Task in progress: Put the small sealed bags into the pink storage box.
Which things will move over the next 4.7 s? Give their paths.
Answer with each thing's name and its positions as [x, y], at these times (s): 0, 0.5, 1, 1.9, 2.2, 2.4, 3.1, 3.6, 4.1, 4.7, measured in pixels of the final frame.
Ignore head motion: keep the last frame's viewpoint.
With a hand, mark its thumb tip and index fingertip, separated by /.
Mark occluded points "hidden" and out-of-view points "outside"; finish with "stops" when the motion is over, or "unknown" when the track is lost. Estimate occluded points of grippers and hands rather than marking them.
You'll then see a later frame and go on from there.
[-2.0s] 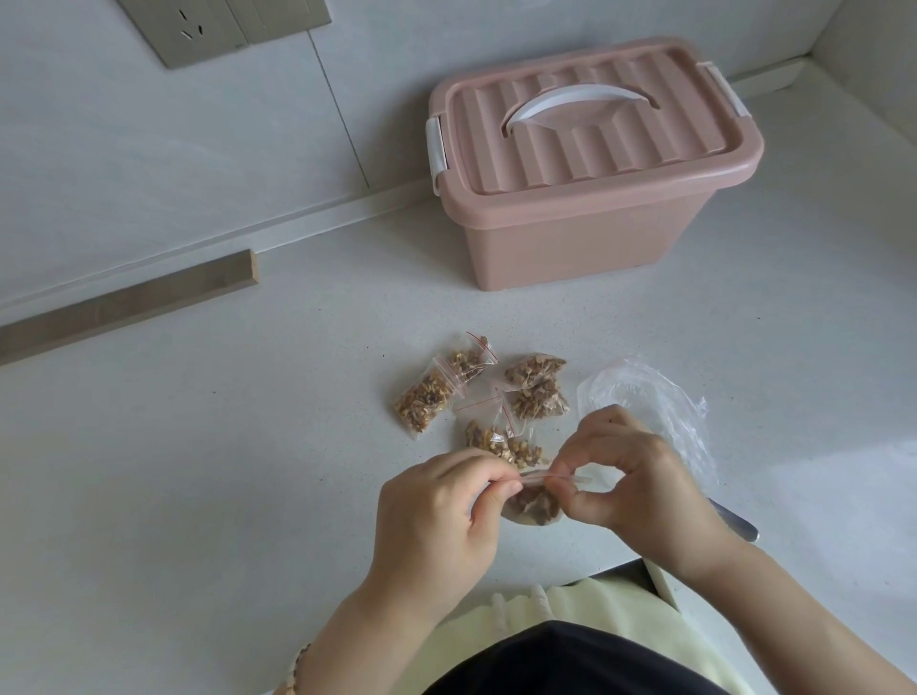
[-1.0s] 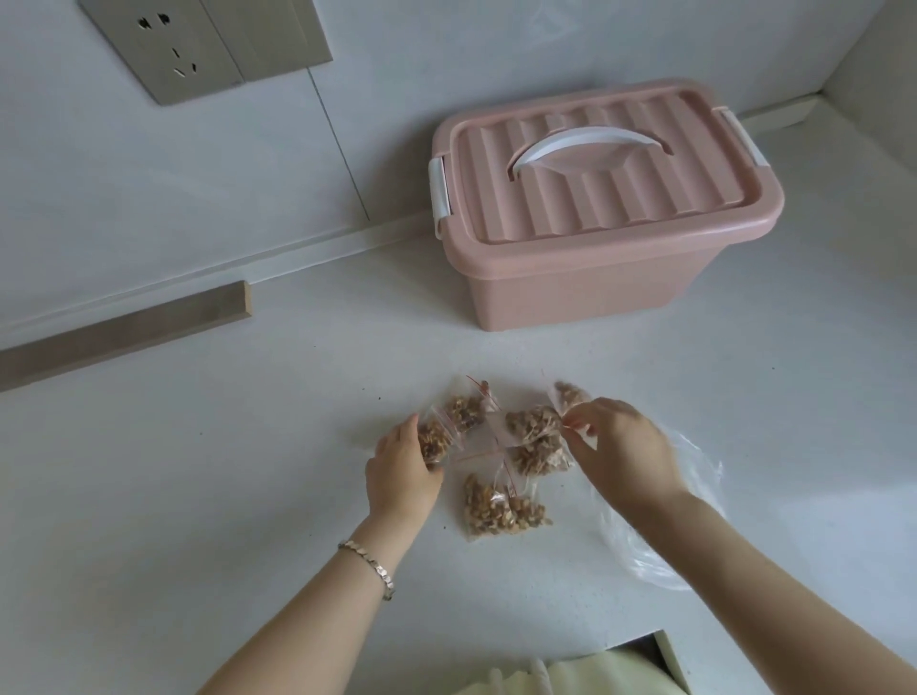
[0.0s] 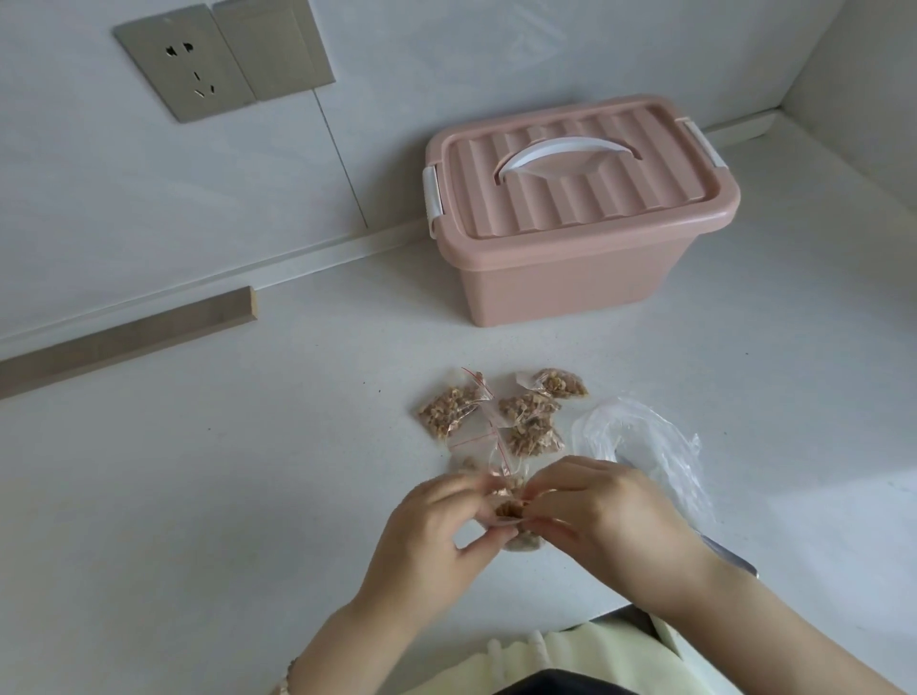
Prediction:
small zip bag of dried pieces: [513, 516] [526, 560] [518, 548] [535, 556] [533, 553] [537, 548] [533, 548] [519, 558] [517, 514] [561, 374]
left hand: [514, 521]/[495, 516] [556, 525]/[554, 508] [528, 516]/[540, 497] [552, 525]/[559, 511] [544, 527]/[552, 516] [541, 521]/[553, 511] [523, 521]/[541, 512] [525, 533]/[528, 517] [498, 490]/[506, 494] [467, 400]/[454, 365]
right hand: [519, 521]/[522, 531] [546, 535]/[550, 515] [556, 520]/[564, 497] [539, 528]/[558, 505] [538, 530]/[556, 511] [545, 525]/[563, 506] [536, 535]/[538, 513] [525, 537]/[513, 535] [525, 491]/[529, 496] [576, 372]/[587, 379]

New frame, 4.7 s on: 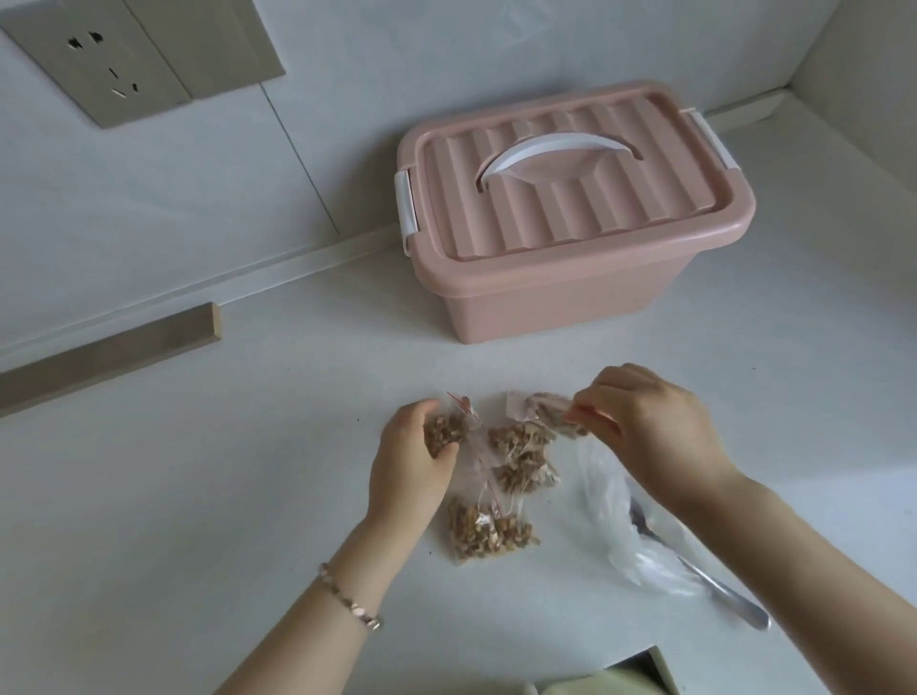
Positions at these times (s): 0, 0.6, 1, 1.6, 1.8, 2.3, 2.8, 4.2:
small zip bag of dried pieces: [556, 416] [569, 463] stops
small zip bag of dried pieces: [446, 428] [449, 421] [416, 435] [418, 438] [415, 448] [436, 462] [495, 536] [546, 694]
small brown dried piece: hidden [468, 398] [457, 399] [438, 401] [417, 443] hidden hidden hidden
left hand: [453, 438]/[437, 397] [457, 427]/[436, 394] [435, 451]/[407, 412] [439, 454]/[411, 418] [452, 455]/[420, 420] [470, 484]/[455, 459] [489, 538]/[481, 547] [553, 645]/[563, 617]
right hand: [573, 413]/[586, 422] [520, 410]/[522, 419] [468, 389]/[465, 372] [441, 401]/[439, 392] [423, 447]/[417, 439] [451, 477]/[450, 481] [519, 534]/[520, 543] [587, 614]/[605, 589]

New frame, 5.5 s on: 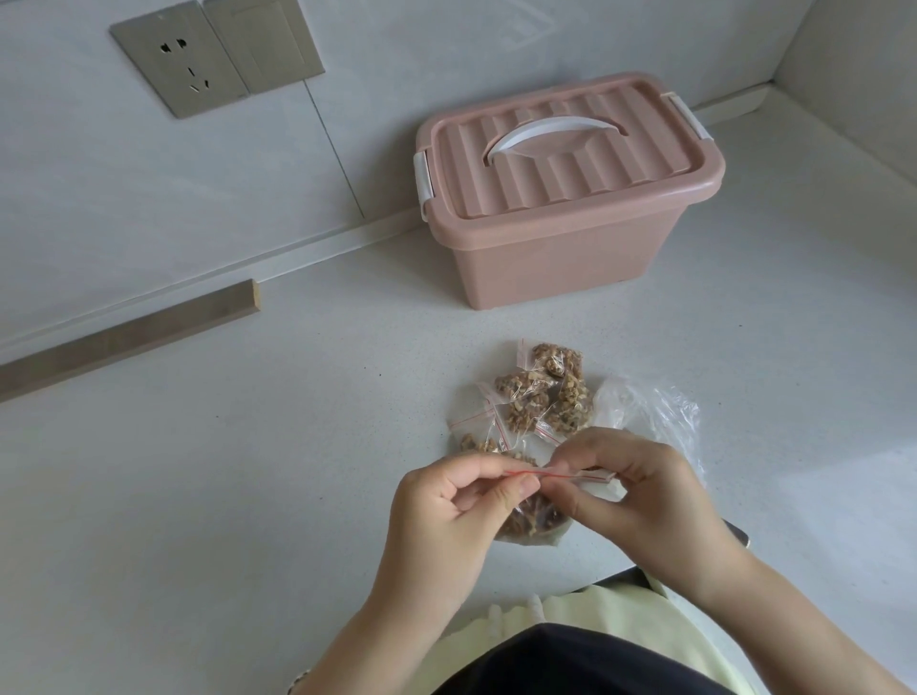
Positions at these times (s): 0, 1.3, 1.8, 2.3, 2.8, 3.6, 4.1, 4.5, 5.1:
pink lid with white handle: [565, 155] [565, 155] [565, 155] [565, 155] [565, 155] [565, 155] [565, 155] [568, 208] [772, 108]
small zip bag of dried pieces: [534, 510] [530, 534] [512, 513] [543, 385] [555, 386] stops
left hand: [543, 483]/[553, 470] [520, 493]/[529, 483] [485, 477]/[494, 481] [464, 442]/[477, 431] [452, 338]/[451, 316] [424, 197]/[414, 198] [408, 216]/[411, 222] [410, 255]/[423, 266] [439, 284]/[420, 264]
right hand: [540, 486]/[532, 485] [522, 501]/[519, 501] [552, 486]/[541, 463] [573, 375]/[564, 363] [606, 274]/[605, 275] [708, 152]/[709, 187] [631, 254]/[634, 234] [605, 274]/[599, 244] [774, 186]/[778, 181]

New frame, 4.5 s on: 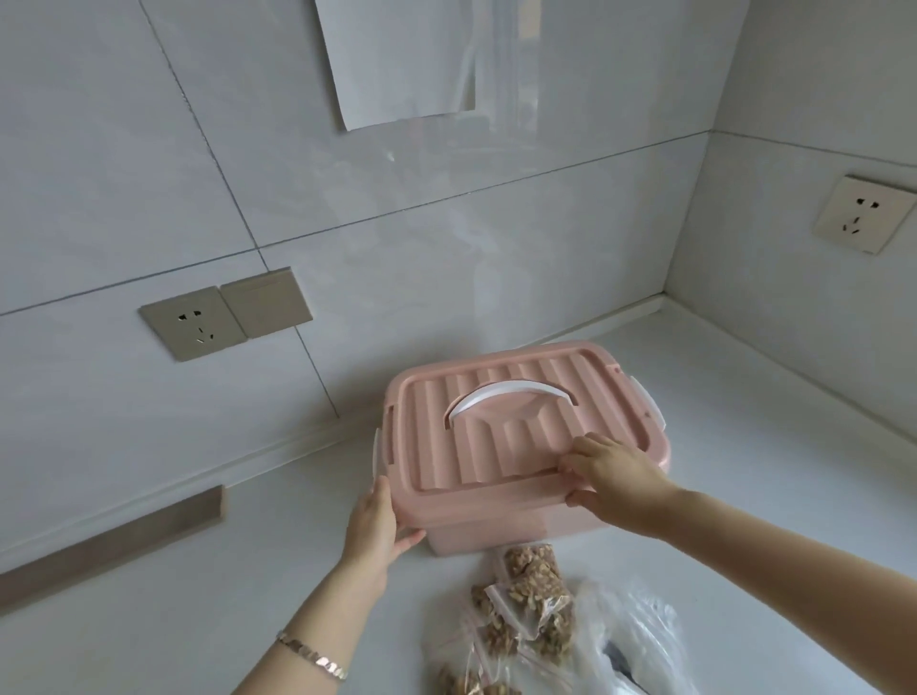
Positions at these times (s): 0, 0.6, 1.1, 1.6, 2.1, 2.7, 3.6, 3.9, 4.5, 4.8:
pink lid with white handle: [519, 427] [662, 357] [830, 572] [805, 571] stops
small zip bag of dried pieces: [553, 635] [553, 635] [553, 635] [553, 635] [553, 635] [553, 635] [553, 635] [553, 635] [542, 611] [567, 525]
small zip bag of dried pieces: [533, 596] [533, 596] [533, 596] [533, 596] [541, 592] [532, 406] [508, 444] stops
small zip bag of dried pieces: [486, 600] [486, 600] [486, 600] [486, 600] [489, 601] [462, 430] stops
small zip bag of dried pieces: [497, 636] [497, 636] [497, 636] [497, 636] [497, 636] [497, 636] [497, 636] [497, 636] [500, 620] [484, 557]
left hand: [382, 476]/[393, 481] [409, 501]/[390, 477] [414, 493]/[394, 476] [459, 629]/[459, 587] [468, 604]/[475, 604] [457, 409]/[458, 414] [475, 461]/[484, 442] [475, 635]/[459, 589] [477, 610]/[475, 619] [468, 535]/[464, 545]
right hand: [559, 489]/[549, 457] [674, 424]/[677, 416] [795, 603]/[788, 603] [597, 632]/[607, 592] [562, 579]/[562, 581] [541, 384]/[540, 385] [516, 448]/[506, 436] [520, 623]/[511, 594] [547, 602]/[560, 601] [586, 509]/[593, 508]

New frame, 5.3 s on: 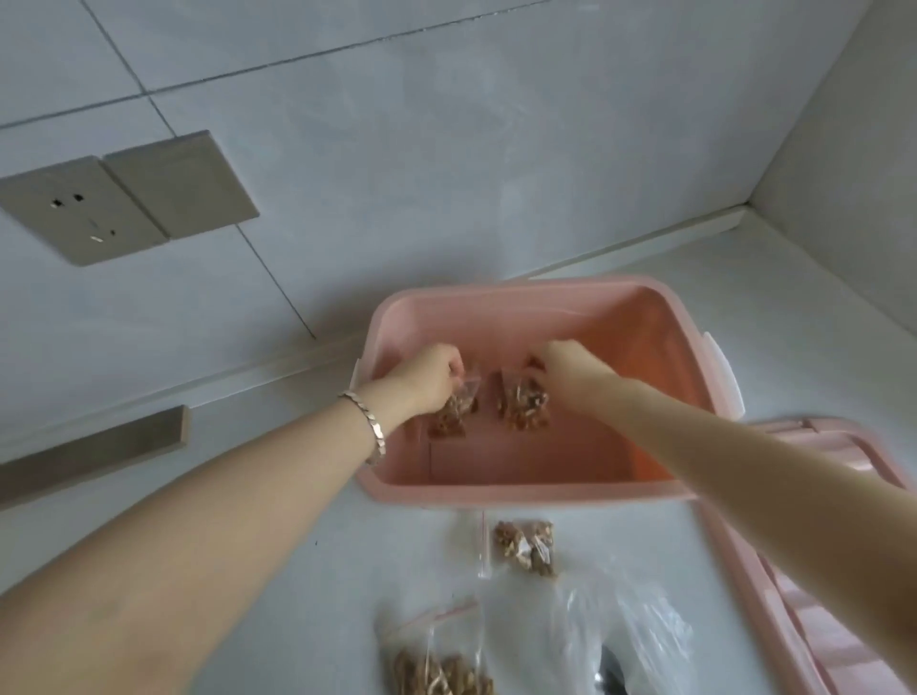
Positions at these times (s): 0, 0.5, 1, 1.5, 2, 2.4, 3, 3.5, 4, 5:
small zip bag of dried pieces: [521, 546] [521, 546] [521, 546] [496, 547] [498, 562] [536, 399] [509, 431] [495, 448] [495, 448] hidden
small zip bag of dried pieces: [423, 668] [423, 668] [423, 668] [428, 662] [400, 628] [446, 419] [453, 431] [440, 432] stops
small zip bag of dried pieces: [461, 671] [461, 671] [461, 671] [461, 671] [461, 671] [461, 671] [461, 671] [461, 671] [460, 690] [485, 439]
left hand: [458, 376]/[461, 377] [462, 379]/[472, 359] [412, 647]/[411, 597] [402, 646]/[400, 620] [377, 615]/[370, 636] [437, 387]/[433, 392] [457, 384]/[454, 378] [386, 445]/[361, 399] [383, 445]/[361, 400] [373, 456]/[357, 402]
right hand: [530, 365]/[526, 365] [530, 373]/[522, 366] [510, 592]/[492, 547] [504, 562]/[499, 538] [520, 547]/[528, 558] [551, 371]/[564, 368] [523, 377]/[523, 376] [456, 611]/[450, 576] [469, 640]/[466, 634] [507, 394]/[503, 390]

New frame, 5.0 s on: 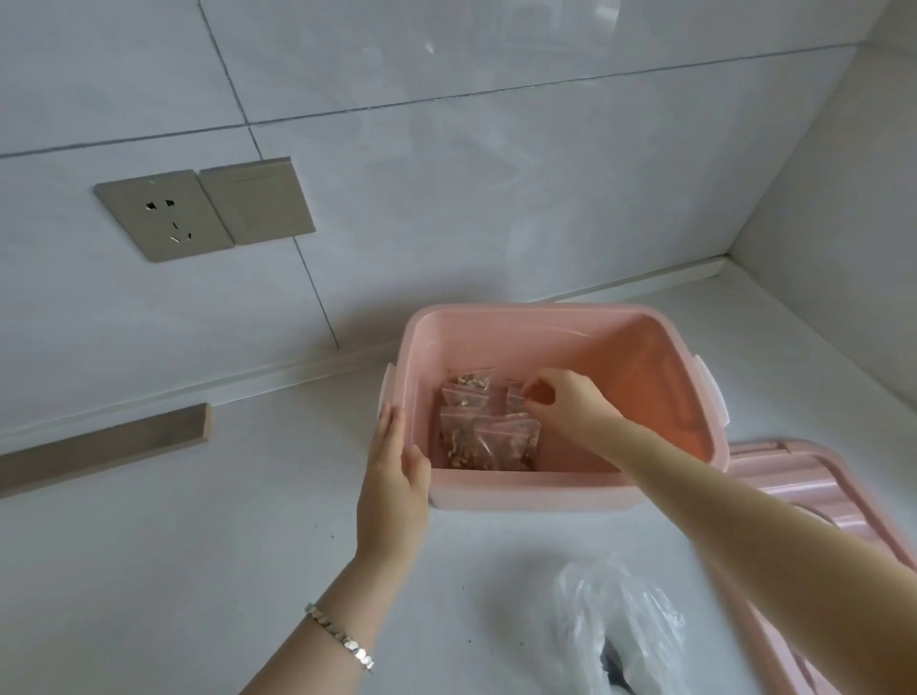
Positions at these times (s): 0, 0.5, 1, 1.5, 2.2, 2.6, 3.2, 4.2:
pink storage box: [552, 413] [552, 413] [552, 413] [552, 413] [552, 413] [552, 413] [548, 497] [529, 419]
pink lid with white handle: [824, 537] [824, 537] [883, 610] [742, 364] [551, 385] [551, 384] [555, 386] [521, 320]
left hand: [409, 447]/[396, 398] [431, 449]/[400, 404] [438, 444]/[401, 404] [435, 440]/[411, 412] [412, 416]/[397, 379] [415, 400]/[410, 373] [404, 403]/[410, 409] [474, 402]/[417, 362]
right hand: [527, 401]/[523, 398] [770, 612]/[784, 603] [783, 606]/[793, 621] [734, 526]/[747, 490] [673, 417]/[680, 386] [695, 388]/[702, 365] [706, 397]/[691, 409] [611, 370]/[629, 335]

